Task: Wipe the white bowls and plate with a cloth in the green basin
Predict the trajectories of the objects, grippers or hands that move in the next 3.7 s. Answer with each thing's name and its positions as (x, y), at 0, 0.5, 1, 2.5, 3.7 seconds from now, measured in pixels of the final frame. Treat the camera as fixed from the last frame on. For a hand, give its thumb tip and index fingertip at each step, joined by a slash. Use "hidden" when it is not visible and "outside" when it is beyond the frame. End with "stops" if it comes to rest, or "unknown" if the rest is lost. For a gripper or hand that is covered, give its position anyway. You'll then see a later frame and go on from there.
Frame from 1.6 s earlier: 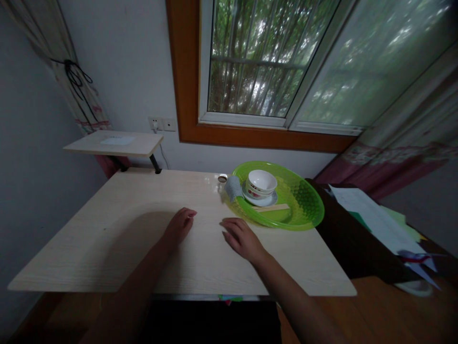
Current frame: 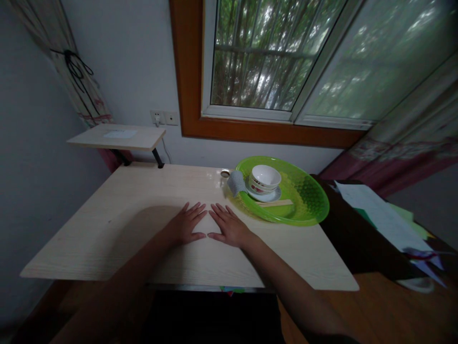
green plastic basin: (281, 191) (281, 191) (281, 191) (281, 191) (266, 194)
gray cloth: (236, 183) (236, 183) (236, 183) (236, 183) (224, 186)
white bowl: (266, 177) (266, 177) (266, 177) (266, 177) (254, 177)
white bowl: (265, 186) (265, 186) (265, 186) (265, 186) (252, 187)
bunch of wooden chopsticks: (276, 204) (276, 204) (276, 204) (276, 204) (262, 205)

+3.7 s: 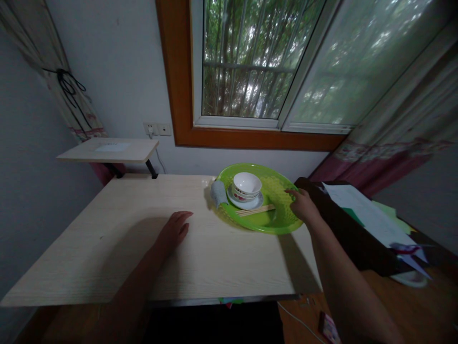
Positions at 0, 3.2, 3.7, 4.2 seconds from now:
green plastic basin: (260, 199) (228, 207) stops
gray cloth: (218, 193) (186, 198) stops
white bowl: (247, 183) (211, 189) stops
white bowl: (246, 193) (215, 196) stops
bunch of wooden chopsticks: (256, 210) (225, 218) stops

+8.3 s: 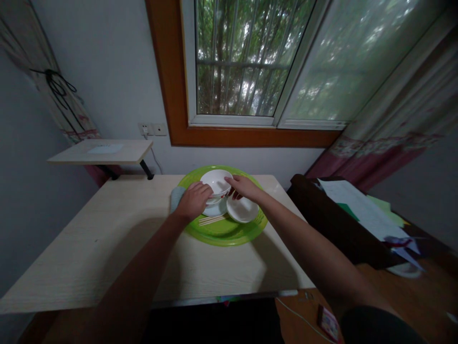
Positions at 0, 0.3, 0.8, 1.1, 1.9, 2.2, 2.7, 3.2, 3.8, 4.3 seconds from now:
white bowl: (218, 183) (224, 183) (247, 200) (243, 209) (244, 207) (247, 190) (239, 178) (233, 184) stops
white bowl: (217, 200) (214, 197) (211, 193) stops
left hand: (212, 196)/(211, 198) (216, 198)/(218, 193) (215, 205)/(214, 201) (207, 207)/(208, 207) (205, 207)/(206, 209) (206, 207)/(206, 208) (203, 206)/(206, 206) (205, 207)/(206, 207) (202, 207)/(205, 206) (204, 202)/(203, 197)
right hand: (228, 178)/(226, 185) (239, 187)/(232, 188) (252, 191)/(249, 192) (248, 197)/(246, 197) (248, 196)/(246, 196) (253, 185)/(252, 187) (252, 177)/(251, 177) (247, 182)/(246, 180) (247, 182)/(248, 178) (248, 184)/(249, 176)

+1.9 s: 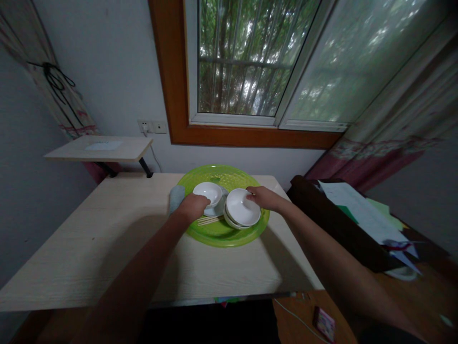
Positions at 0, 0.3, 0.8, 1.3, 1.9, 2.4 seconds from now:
white bowl: (243, 207) (248, 191) (239, 178) (233, 184) stops
left hand: (205, 206)/(205, 208) (205, 206)/(206, 208) (203, 206)/(206, 206) (204, 207)/(205, 207) (202, 206)/(204, 206) (203, 202)/(203, 196)
right hand: (248, 196)/(246, 196) (253, 185)/(252, 187) (252, 177)/(251, 177) (247, 182)/(246, 180) (248, 182)/(248, 178) (248, 185)/(249, 176)

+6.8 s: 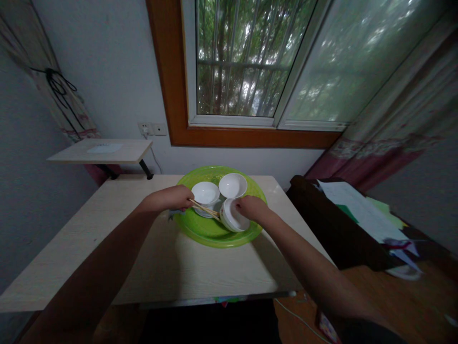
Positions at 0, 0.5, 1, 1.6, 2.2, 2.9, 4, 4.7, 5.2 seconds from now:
gray cloth: (172, 212) (172, 212) (172, 212) (172, 212) (172, 212) (172, 212) (176, 201) stops
bunch of wooden chopsticks: (206, 210) (205, 207) (202, 201) (203, 183) (216, 188) (227, 184) (211, 196) (205, 188) (209, 221)
left hand: (191, 205)/(188, 210) (197, 204)/(202, 203) (192, 189)/(190, 193) (181, 173)/(180, 176) (203, 182)/(202, 183) (190, 184)/(193, 183) (175, 201)/(172, 193) stops
right hand: (238, 206)/(240, 207) (237, 207)/(239, 208) (237, 206)/(239, 208) (233, 195)/(233, 198) (229, 200)/(232, 206) (240, 191)/(240, 194) (228, 196)/(228, 195) (219, 195)/(219, 195) (213, 206)/(210, 204)

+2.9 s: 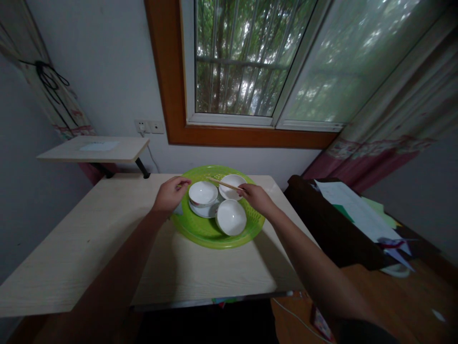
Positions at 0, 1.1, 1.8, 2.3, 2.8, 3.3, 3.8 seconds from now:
gray cloth: (176, 207) (173, 201) (173, 201) (174, 202) (172, 196) (184, 189) (199, 209)
bunch of wooden chopsticks: (225, 184) (209, 196) (204, 188) (208, 223) stops
left hand: (188, 184)/(191, 183) (173, 200)/(170, 192) (174, 200)/(171, 193) (173, 200)/(170, 192) (170, 194)/(167, 189) (179, 184)/(176, 178) (192, 198)/(193, 191)
right hand: (239, 191)/(238, 193) (226, 196)/(226, 194) (217, 195)/(218, 195) (211, 206)/(208, 204) (232, 194)/(230, 197) stops

